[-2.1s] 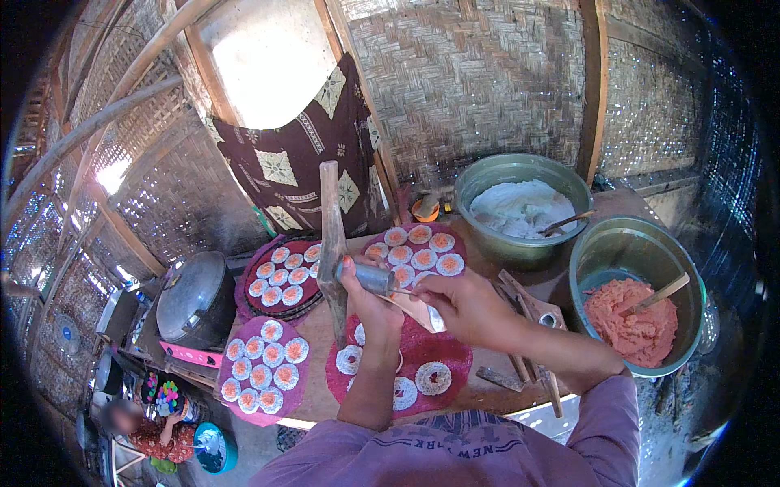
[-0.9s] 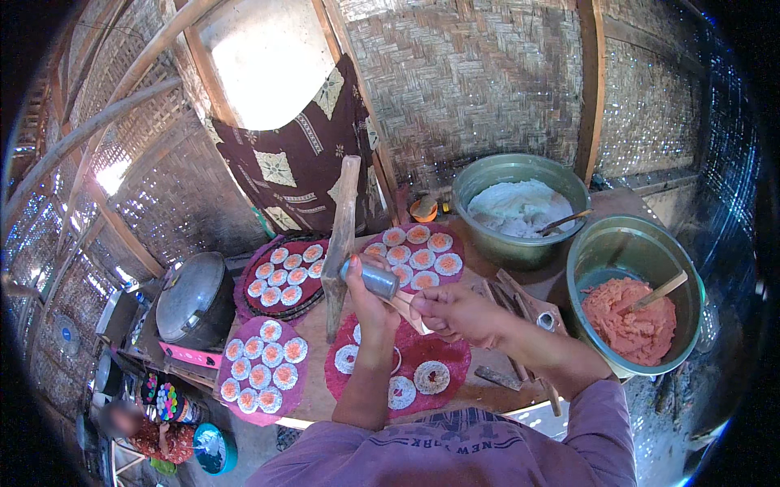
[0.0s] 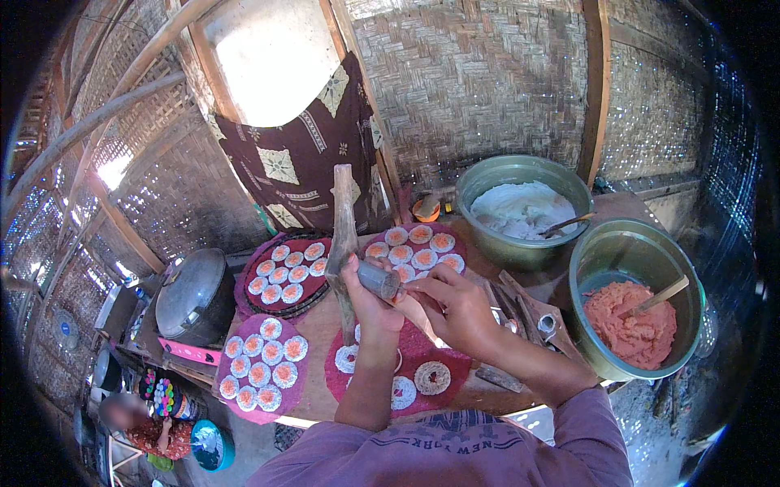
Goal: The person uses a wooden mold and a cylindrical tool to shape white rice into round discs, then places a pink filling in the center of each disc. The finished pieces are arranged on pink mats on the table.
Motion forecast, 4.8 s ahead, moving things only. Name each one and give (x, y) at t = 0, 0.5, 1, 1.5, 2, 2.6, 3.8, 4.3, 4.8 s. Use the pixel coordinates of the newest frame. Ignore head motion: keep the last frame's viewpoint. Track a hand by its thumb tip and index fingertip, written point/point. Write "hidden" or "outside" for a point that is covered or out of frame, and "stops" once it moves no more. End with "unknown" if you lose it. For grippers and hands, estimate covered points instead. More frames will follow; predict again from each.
dark wooden press handle with metal cylinder: (346, 258) (348, 259) (342, 259) (344, 259) (344, 259) (343, 265) (340, 266) (335, 262) (317, 264)
pale wooden plunger handle: (417, 315) (419, 317) (415, 317) (421, 317) (417, 315) (411, 315) (410, 314) (410, 317) (398, 309)
left hand: (347, 255)/(373, 267) (349, 256)/(374, 268) (350, 257)/(374, 267) (353, 258)/(373, 264) (352, 260)/(372, 267) (344, 264)/(369, 272) (348, 264)/(371, 273) (347, 261)/(363, 270) (316, 263)/(340, 269)
right hand: (411, 304)/(412, 288) (415, 304)/(415, 288) (420, 304)/(416, 291) (420, 294)/(425, 289) (412, 292)/(414, 293) (416, 297)/(411, 284) (409, 304)/(409, 288) (405, 295)/(406, 288) (413, 305)/(408, 314)

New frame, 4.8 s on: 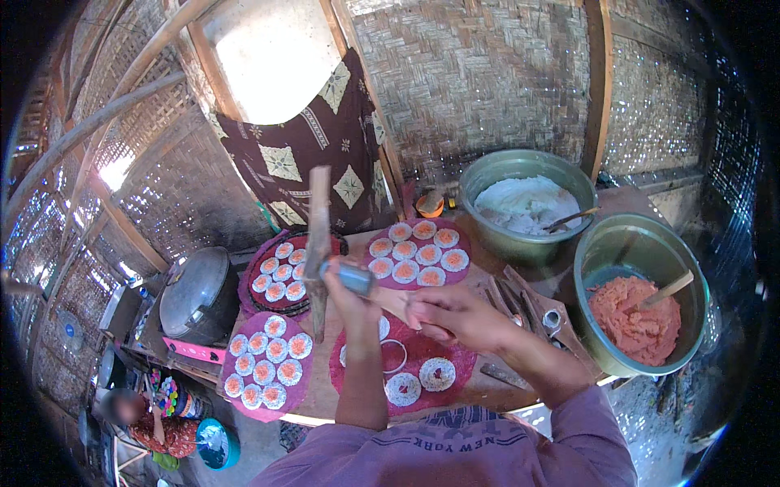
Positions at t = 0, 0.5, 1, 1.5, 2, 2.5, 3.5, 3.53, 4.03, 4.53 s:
dark wooden press handle with metal cylinder: (321, 261) (323, 264) (328, 263) (331, 259) (297, 275) (314, 281) (396, 366) (395, 366) (397, 344) (377, 323)
pale wooden plunger handle: (402, 306) (395, 297) (395, 299) (416, 313) (401, 310) (414, 353) (420, 339) (419, 341) (442, 280) (389, 286)
left hand: (320, 260)/(344, 265) (320, 261)/(350, 269) (327, 260)/(354, 267) (341, 261)/(361, 270) (300, 275)/(317, 276) (308, 285)/(326, 292) (434, 396)/(440, 370) (437, 400)/(446, 372) (395, 374)/(380, 301) (306, 270)/(329, 252)
right hand: (418, 301)/(413, 311) (402, 296)/(404, 285) (403, 297)/(405, 285) (408, 293)/(408, 284) (466, 290)/(461, 291) (481, 320)/(475, 317) (438, 393)/(426, 315) (437, 397)/(422, 319) (479, 299)/(428, 341) (438, 282)/(432, 333)

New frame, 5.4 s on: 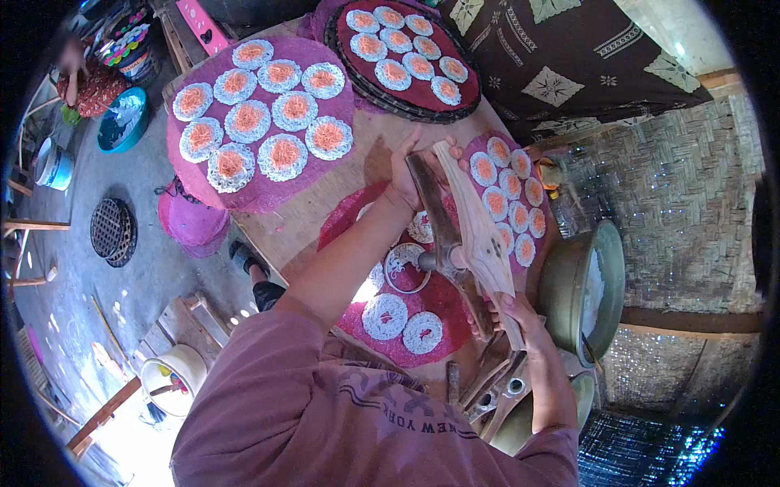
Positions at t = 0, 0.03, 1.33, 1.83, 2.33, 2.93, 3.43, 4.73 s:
dark wooden press handle with metal cylinder: (446, 246) (446, 247) (428, 209) (434, 206) (452, 197) (437, 155) (485, 261) (457, 282)
pale wooden plunger handle: (480, 243) (481, 244) (465, 200) (480, 218) (498, 241) (490, 241) (523, 268) (483, 291)
thin white ring mold: (407, 268) (407, 268) (407, 264) (403, 264) (460, 320) stops
left hand: (413, 121)/(446, 136) (414, 127)/(446, 141) (377, 96)/(391, 101) (404, 63)/(416, 75) (432, 56)/(452, 79) (421, 50)/(435, 70) (471, 109)/(506, 145) (442, 173)/(464, 194)
right hand: (503, 294)/(475, 299) (504, 297)/(477, 302) (438, 258)/(418, 248) (427, 259)/(433, 252) (424, 260)/(437, 245) (454, 289)/(462, 275) (550, 301)/(499, 310) (504, 315)/(474, 332)

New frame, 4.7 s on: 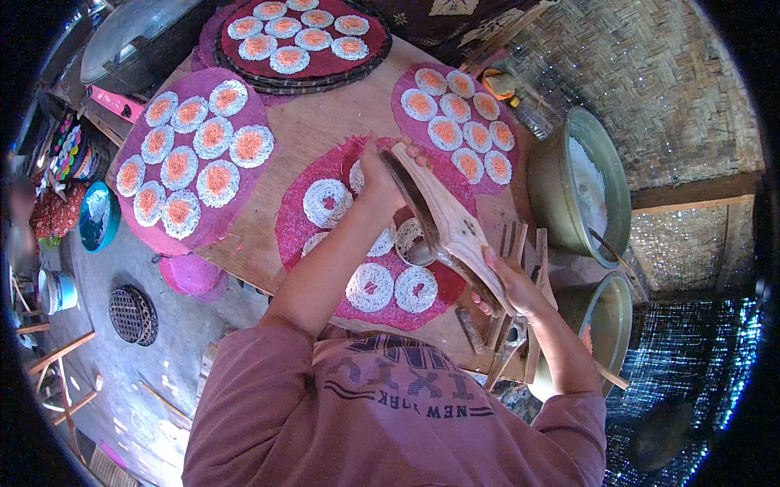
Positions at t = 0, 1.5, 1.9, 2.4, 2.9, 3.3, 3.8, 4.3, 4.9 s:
dark wooden press handle with metal cylinder: (429, 231) (464, 208) (461, 250) (473, 253) (456, 244) (543, 233) (494, 348) (428, 219) (629, 3)
pale wooden plunger handle: (459, 231) (499, 230) (489, 248) (499, 252) (479, 247) (576, 230) (486, 314) (675, 272) (635, 149)
left hand: (374, 131)/(402, 141) (417, 67)/(454, 105) (414, 142)/(442, 161) (437, 159)/(452, 173) (427, 146)/(439, 162) (548, 225)/(557, 179) (504, 272)/(525, 278) (413, 268)/(426, 250) (624, 38)/(622, 30)
right hand: (490, 249)/(469, 276) (533, 256)/(493, 265) (516, 260)/(488, 300) (526, 265)/(513, 303) (505, 266)/(491, 301) (619, 276)/(565, 305) (552, 268)/(529, 262) (641, 317)/(667, 285) (608, 182)/(605, 177)

